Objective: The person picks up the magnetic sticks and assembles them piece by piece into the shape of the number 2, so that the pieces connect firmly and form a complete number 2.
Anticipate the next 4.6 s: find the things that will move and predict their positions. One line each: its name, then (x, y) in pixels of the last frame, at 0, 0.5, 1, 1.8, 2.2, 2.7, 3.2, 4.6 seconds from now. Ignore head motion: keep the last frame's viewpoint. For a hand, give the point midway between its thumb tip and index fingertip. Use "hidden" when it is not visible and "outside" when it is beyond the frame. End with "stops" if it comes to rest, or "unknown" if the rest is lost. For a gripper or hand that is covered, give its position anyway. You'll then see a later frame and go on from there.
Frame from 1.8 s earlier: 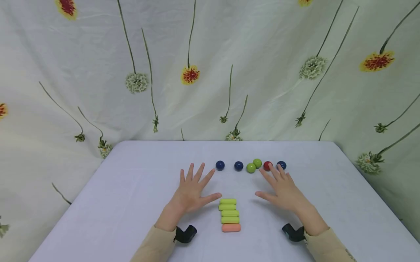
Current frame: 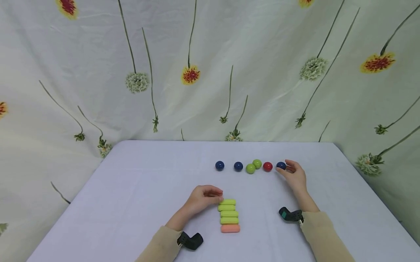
dark blue magnetic ball: (281, 167) (281, 166) (282, 166) (282, 168) (278, 169) (273, 173) (270, 176) (263, 183)
lime green magnetic stick: (228, 202) (228, 202) (228, 201) (228, 196) (232, 188) (242, 180) (245, 179) (249, 185)
left hand: (214, 195) (215, 198) (215, 198) (215, 194) (219, 187) (229, 179) (232, 177) (235, 183)
right hand: (274, 164) (273, 165) (274, 165) (274, 166) (270, 166) (264, 170) (261, 174) (254, 182)

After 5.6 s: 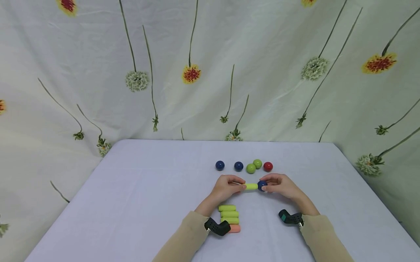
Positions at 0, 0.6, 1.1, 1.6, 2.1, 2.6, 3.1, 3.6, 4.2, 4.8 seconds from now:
dark blue magnetic ball: (220, 165) (220, 165) (220, 165) (220, 165) (220, 165) (220, 165) (220, 165) (221, 168) (226, 172) (238, 178)
left hand: (237, 184) (236, 184) (232, 178) (215, 164) (211, 163) (213, 163) (214, 164) (214, 167) (217, 170) (220, 171)

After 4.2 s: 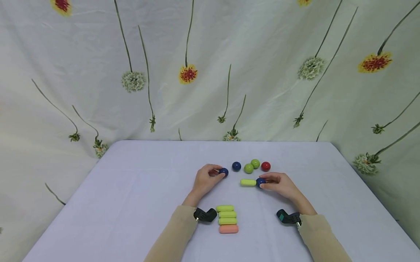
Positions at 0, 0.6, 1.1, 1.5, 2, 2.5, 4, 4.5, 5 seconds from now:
dark blue magnetic ball: (224, 172) (236, 178) (235, 180) stops
left hand: (215, 170) (218, 172) (224, 178) (226, 181) stops
right hand: (252, 181) (252, 180) (252, 180) (251, 180) (251, 181) (252, 182) (253, 172) (239, 180) (226, 194)

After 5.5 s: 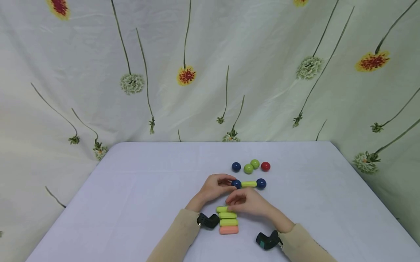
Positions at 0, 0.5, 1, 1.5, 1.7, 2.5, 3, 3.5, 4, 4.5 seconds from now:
lime green magnetic stick: (224, 210) (225, 209) (227, 210) (229, 208) (229, 206) (239, 198) (247, 199) (253, 199) (258, 196) (260, 195)
right hand: (219, 205) (219, 206) (219, 207) (222, 206) (222, 205) (230, 195) (238, 196) (244, 195) (249, 192) (252, 191)

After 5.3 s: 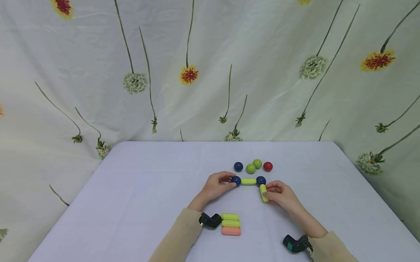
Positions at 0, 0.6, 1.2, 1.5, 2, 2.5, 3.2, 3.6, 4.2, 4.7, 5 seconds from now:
right hand: (256, 190) (256, 189) (257, 189) (257, 189) (258, 187) (260, 184) (266, 173) (265, 171) (262, 166) stops

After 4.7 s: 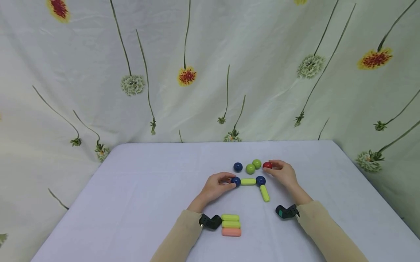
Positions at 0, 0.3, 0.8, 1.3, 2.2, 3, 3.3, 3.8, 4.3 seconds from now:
red magnetic ball: (267, 167) (268, 168) (271, 173) (273, 182) (273, 194) (274, 201) stops
right hand: (259, 164) (260, 165) (262, 172) (263, 181) (263, 193) (263, 201) stops

